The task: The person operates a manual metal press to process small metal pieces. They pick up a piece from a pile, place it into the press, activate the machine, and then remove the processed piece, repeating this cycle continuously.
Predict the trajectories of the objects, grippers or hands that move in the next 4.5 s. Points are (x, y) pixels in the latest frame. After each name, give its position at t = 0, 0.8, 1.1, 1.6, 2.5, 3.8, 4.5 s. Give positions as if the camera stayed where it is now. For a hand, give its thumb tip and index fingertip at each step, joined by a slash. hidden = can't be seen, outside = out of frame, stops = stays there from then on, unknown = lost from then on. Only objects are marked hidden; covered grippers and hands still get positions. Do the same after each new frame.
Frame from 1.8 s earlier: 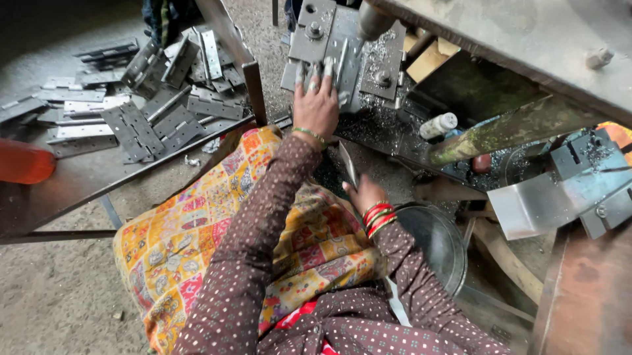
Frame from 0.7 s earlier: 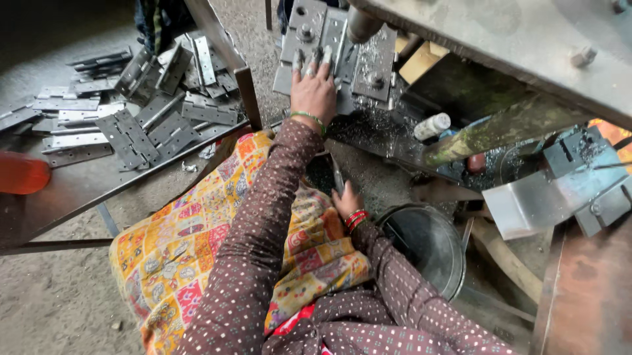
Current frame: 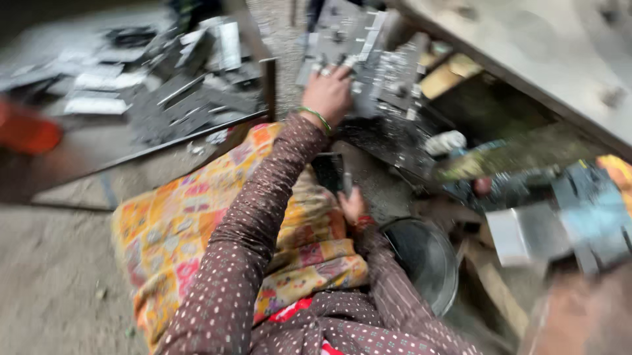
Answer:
metal press lever handle: (347, 182) (347, 164) (352, 167) (353, 171) (343, 183) (346, 180) (350, 171)
steel butt hinge: (153, 116) (121, 111) (180, 78) (356, 90) (357, 88) (367, 59) (371, 53)
left hand: (348, 89)/(353, 82) (141, 117)/(124, 122) (191, 93)/(176, 89) (352, 135)/(355, 115) (341, 116)/(340, 106) (346, 89)/(354, 79) (352, 87)/(350, 84)
right hand: (340, 189)/(352, 188) (351, 176)/(362, 167) (354, 178)/(364, 170) (352, 179)/(363, 173) (339, 198)/(354, 192) (342, 194)/(359, 191) (350, 188)/(364, 185)

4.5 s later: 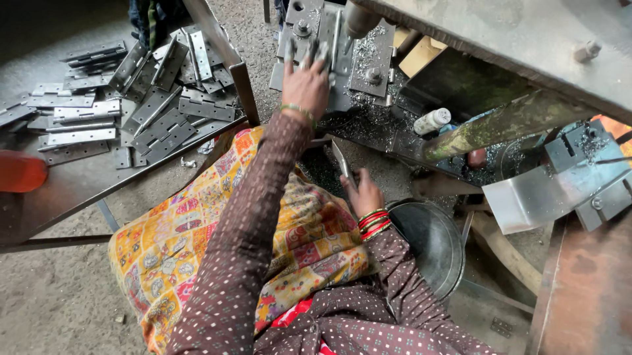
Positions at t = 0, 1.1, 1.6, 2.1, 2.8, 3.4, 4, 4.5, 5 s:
metal press lever handle: (342, 163) (342, 164) (333, 177) (342, 168) (338, 172) (336, 174) (341, 170) (346, 166) (356, 163)
steel butt hinge: (335, 41) (317, 81) (327, 77) (331, 59) (336, 41) (335, 44) (340, 28) (338, 20) (338, 20)
left hand: (327, 78)/(326, 75) (324, 111)/(303, 86) (323, 105)/(317, 87) (325, 89)/(322, 80) (332, 76)/(329, 74) (327, 81)/(325, 76) (329, 60)/(329, 56) (286, 100)/(286, 80) (141, 152)/(127, 134)
right hand: (343, 181)/(358, 175) (342, 175)/(358, 166) (330, 188)/(342, 181) (339, 186)/(355, 182) (335, 186)/(348, 186) (333, 186)/(347, 181) (335, 187)/(348, 187) (339, 182)/(352, 181) (349, 182)/(363, 185)

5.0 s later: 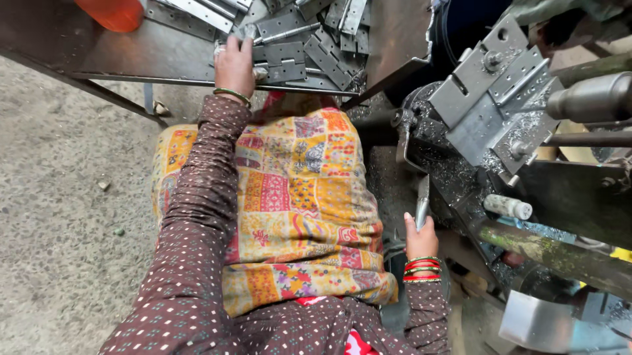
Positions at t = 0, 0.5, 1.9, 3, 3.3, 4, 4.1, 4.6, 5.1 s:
metal press lever handle: (423, 202) (424, 195) (414, 189) (399, 195) (395, 196) (400, 200) (407, 193) (399, 201) (389, 196)
steel butt hinge: (279, 62) (273, 56) (319, 105) (484, 118) (484, 117) (488, 107) (500, 96) (500, 98) (512, 84)
left hand: (245, 64)/(247, 40) (248, 66)/(243, 51) (289, 107)/(302, 97) (454, 139)/(457, 130) (457, 141)/(461, 130) (459, 131)/(466, 121) (468, 124)/(470, 115) (470, 120)/(471, 120) (478, 106)/(471, 107)
right hand: (406, 214)/(414, 223) (409, 210)/(415, 220) (402, 204)/(418, 209) (389, 203)/(398, 210) (387, 203)/(394, 211) (389, 213)/(399, 218) (391, 212)/(403, 220) (388, 211)/(393, 217) (379, 199)/(388, 205)

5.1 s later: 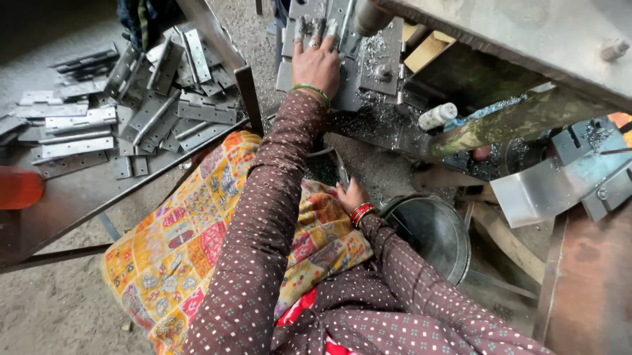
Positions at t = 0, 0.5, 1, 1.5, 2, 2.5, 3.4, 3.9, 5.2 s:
metal press lever handle: (342, 174) (351, 156) (349, 165) (350, 162) (346, 173) (343, 177) (344, 174) (346, 172) (352, 165)
steel butt hinge: (344, 26) (342, 102) (305, 81) (339, 87) (338, 72) (340, 79) (337, 61) (346, 40) (341, 22)
left hand: (331, 63)/(330, 67) (334, 129)/(334, 114) (346, 93)/(343, 84) (346, 122)/(333, 91) (343, 110)/(333, 89) (338, 108)/(331, 96) (331, 99)/(329, 86) (337, 89)/(337, 81) (158, 107)/(129, 88)
right hand: (335, 182)/(347, 181) (362, 167)/(374, 158) (360, 173)/(368, 167) (359, 174)/(367, 169) (338, 188)/(354, 180) (340, 184)/(352, 180) (341, 185)/(355, 182) (336, 186)/(348, 184) (343, 186)/(355, 178)

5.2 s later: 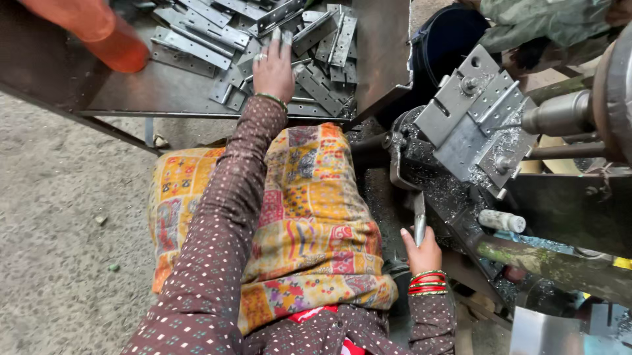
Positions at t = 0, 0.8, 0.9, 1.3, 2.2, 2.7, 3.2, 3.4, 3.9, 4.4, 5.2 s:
metal press lever handle: (419, 219) (416, 217) (415, 218) (410, 217) (404, 216) (394, 218) (389, 216) (396, 219) (391, 214) (412, 224) (412, 224)
steel butt hinge: (312, 33) (354, 64) (416, 92) (468, 150) (466, 145) (480, 130) (485, 121) (485, 124) (498, 108) (468, 171) (457, 130)
left hand: (294, 67)/(284, 38) (328, 70)/(331, 56) (383, 121)/(399, 107) (446, 186)/(464, 168) (443, 170)/(443, 157) (448, 160)/(449, 151) (455, 145)/(458, 136) (453, 147)/(459, 139) (465, 130)/(462, 129) (441, 189)/(448, 176) (445, 135)/(452, 115)
right hand: (401, 231)/(412, 230) (401, 229)/(419, 230) (400, 230)/(418, 231) (395, 230)/(413, 231) (390, 230)/(411, 230) (384, 223)/(398, 221) (377, 222)/(390, 223) (386, 230)/(397, 234) (379, 222)/(388, 224) (427, 229)/(432, 228) (423, 232)/(428, 231)

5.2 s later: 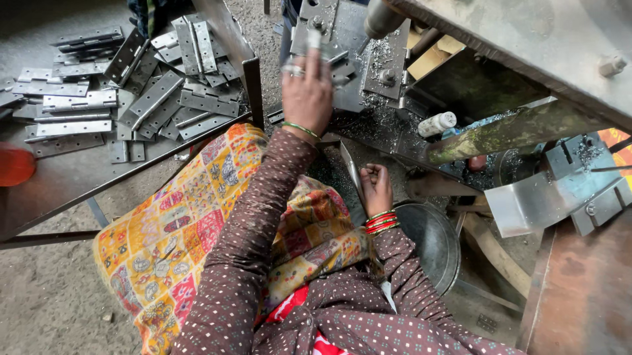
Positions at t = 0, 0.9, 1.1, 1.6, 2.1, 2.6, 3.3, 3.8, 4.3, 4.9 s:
metal press lever handle: (352, 170) (343, 169) (346, 171) (344, 171) (338, 174) (351, 165) (350, 172) (356, 170) (358, 165) (356, 164)
steel butt hinge: (326, 65) (348, 66) (345, 72) (349, 54) (345, 56) (355, 36) (357, 29) (355, 24) stops
steel butt hinge: (129, 59) (129, 59) (129, 59) (129, 59) (129, 59) (129, 59) (129, 59) (129, 59) (130, 44) (177, 45)
left hand: (321, 75)/(316, 53) (338, 105)/(336, 89) (337, 107)/(335, 93) (339, 86)/(339, 70) (335, 91)/(337, 74) (347, 74)/(345, 63) (346, 67)/(346, 60) (272, 92)/(275, 72) (127, 67)/(113, 53) (159, 74)/(145, 56)
right hand: (363, 171)/(370, 168) (333, 181)/(347, 178) (339, 187)/(354, 182) (338, 184)/(348, 183) (335, 184)/(348, 181) (345, 186)/(357, 184) (342, 187)/(355, 181) (346, 186)/(352, 182) (351, 183)/(356, 180) (348, 180)/(358, 178)

